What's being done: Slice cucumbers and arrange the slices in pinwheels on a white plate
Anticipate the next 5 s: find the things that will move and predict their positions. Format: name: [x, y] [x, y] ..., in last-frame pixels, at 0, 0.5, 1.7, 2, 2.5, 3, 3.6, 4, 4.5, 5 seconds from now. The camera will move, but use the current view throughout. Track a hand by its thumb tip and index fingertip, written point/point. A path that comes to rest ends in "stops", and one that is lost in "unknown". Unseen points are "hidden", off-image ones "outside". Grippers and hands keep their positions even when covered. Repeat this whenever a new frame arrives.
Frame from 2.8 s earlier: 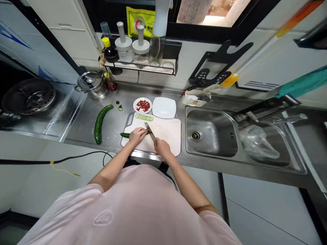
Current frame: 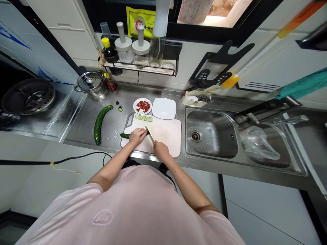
kitchen knife with black handle: [151, 137] [150, 136] [151, 139] [151, 137] [147, 130] [149, 133] [149, 134] [148, 131] [152, 140] [150, 136]
right hand: [156, 145]/[155, 146] [156, 144]/[155, 145] [156, 147]/[156, 148] [156, 146]/[155, 146] [153, 140]/[151, 139] [154, 141]/[153, 141] [154, 142]/[153, 142] [153, 141]/[152, 140] [157, 149]/[156, 149] [155, 144]/[154, 144]

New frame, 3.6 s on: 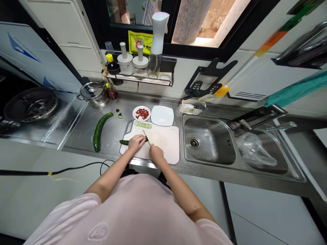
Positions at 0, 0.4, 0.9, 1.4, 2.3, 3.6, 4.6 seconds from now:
kitchen knife with black handle: [148, 140] [147, 138] [151, 147] [148, 142] [150, 145] [154, 151] [163, 146]
left hand: [145, 139]/[146, 139] [145, 139]/[146, 139] [145, 140]/[146, 138] [145, 140]/[146, 139] [145, 140]/[146, 138] [145, 140]/[146, 139] [153, 139]/[154, 136]
right hand: [153, 149]/[152, 149] [152, 147]/[151, 146] [156, 155]/[155, 155] [153, 151]/[152, 150] [155, 154]/[154, 154] [159, 160]/[160, 161] [169, 154]/[171, 146]

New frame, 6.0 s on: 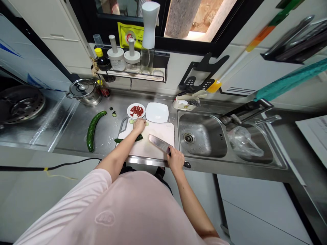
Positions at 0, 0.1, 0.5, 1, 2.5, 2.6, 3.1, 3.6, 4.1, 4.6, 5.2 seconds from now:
kitchen knife with black handle: [161, 144] [161, 144] [161, 143] [159, 142] [160, 142] [160, 142] [163, 142] [164, 143] [162, 142] [155, 142] [146, 142]
shorter cut cucumber: [128, 140] [128, 140] [128, 140] [129, 140] [112, 132] stops
round cucumber slice: [147, 123] [146, 123] [146, 124] [146, 124] [146, 124] [146, 124] [146, 124] [146, 124] [143, 131] [138, 135] [137, 135]
left hand: [145, 123]/[146, 124] [144, 123]/[145, 123] [140, 134]/[139, 130] [134, 143]/[136, 136] [118, 128]/[112, 124] [119, 127]/[112, 122] [145, 126]/[144, 123] [146, 125]/[146, 123] [141, 131]/[143, 129] [138, 132]/[140, 131] [135, 133]/[136, 132]
right hand: [169, 154]/[169, 148] [169, 153]/[169, 148] [168, 152]/[169, 147] [167, 151]/[166, 147] [168, 152]/[167, 147] [168, 151]/[168, 148] [170, 152]/[169, 148] [171, 153]/[171, 149] [169, 152]/[169, 149] [161, 151]/[161, 150] [153, 148]/[153, 149]

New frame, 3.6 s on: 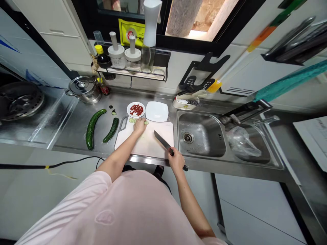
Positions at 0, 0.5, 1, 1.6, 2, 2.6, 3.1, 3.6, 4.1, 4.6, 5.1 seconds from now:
kitchen knife with black handle: [163, 142] [161, 141] [155, 141] [146, 141] stops
round cucumber slice: [146, 122] [142, 130] [137, 134] stops
left hand: [145, 124]/[146, 121] [141, 129]/[142, 128] [138, 131]/[140, 130] [135, 132]/[136, 130] stops
right hand: [170, 152]/[170, 148] [168, 151]/[168, 148] [161, 149]/[160, 148] [152, 147]/[153, 148] [153, 147]/[153, 147] stops

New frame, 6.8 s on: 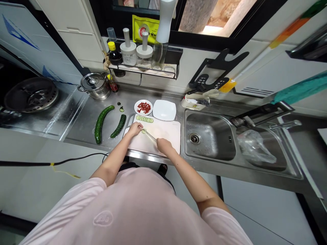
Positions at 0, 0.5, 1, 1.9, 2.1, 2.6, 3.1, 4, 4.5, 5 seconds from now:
kitchen knife with black handle: [151, 137] [154, 140] [155, 141] [165, 137] stops
round cucumber slice: [144, 131] [144, 131] [144, 131] [144, 131] [144, 131] [137, 123] stops
left hand: [141, 129]/[142, 128] [141, 129]/[142, 128] [141, 129]/[143, 128] [143, 131]/[143, 130] [142, 130]/[143, 130] [135, 123]/[137, 121] [135, 123]/[136, 122] [151, 122]/[153, 119] [153, 121]/[154, 120] [147, 126]/[149, 125]
right hand: [160, 145]/[158, 144] [163, 148]/[161, 147] [164, 150]/[163, 150] [168, 146]/[169, 147] stops

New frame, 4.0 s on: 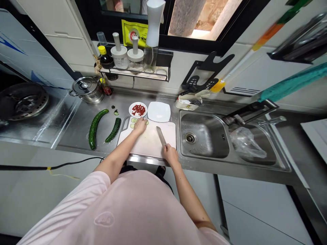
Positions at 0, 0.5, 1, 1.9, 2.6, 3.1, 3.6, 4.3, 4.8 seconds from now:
kitchen knife with black handle: [162, 137] [162, 138] [162, 138] [151, 142] [145, 142] [145, 142] [145, 141] [144, 141] [146, 145]
round cucumber slice: [147, 122] [147, 121] [144, 129] [140, 133] stops
left hand: [146, 124]/[148, 121] [148, 123]/[149, 122] [143, 129]/[144, 127] [136, 132]/[137, 130] stops
right hand: [165, 147]/[166, 148] [165, 147]/[166, 148] [165, 146]/[166, 148] [157, 149]/[158, 149] [151, 151]/[150, 151] [150, 152]/[150, 151] [150, 150]/[149, 150] [150, 151]/[149, 150] [152, 156]/[151, 155]

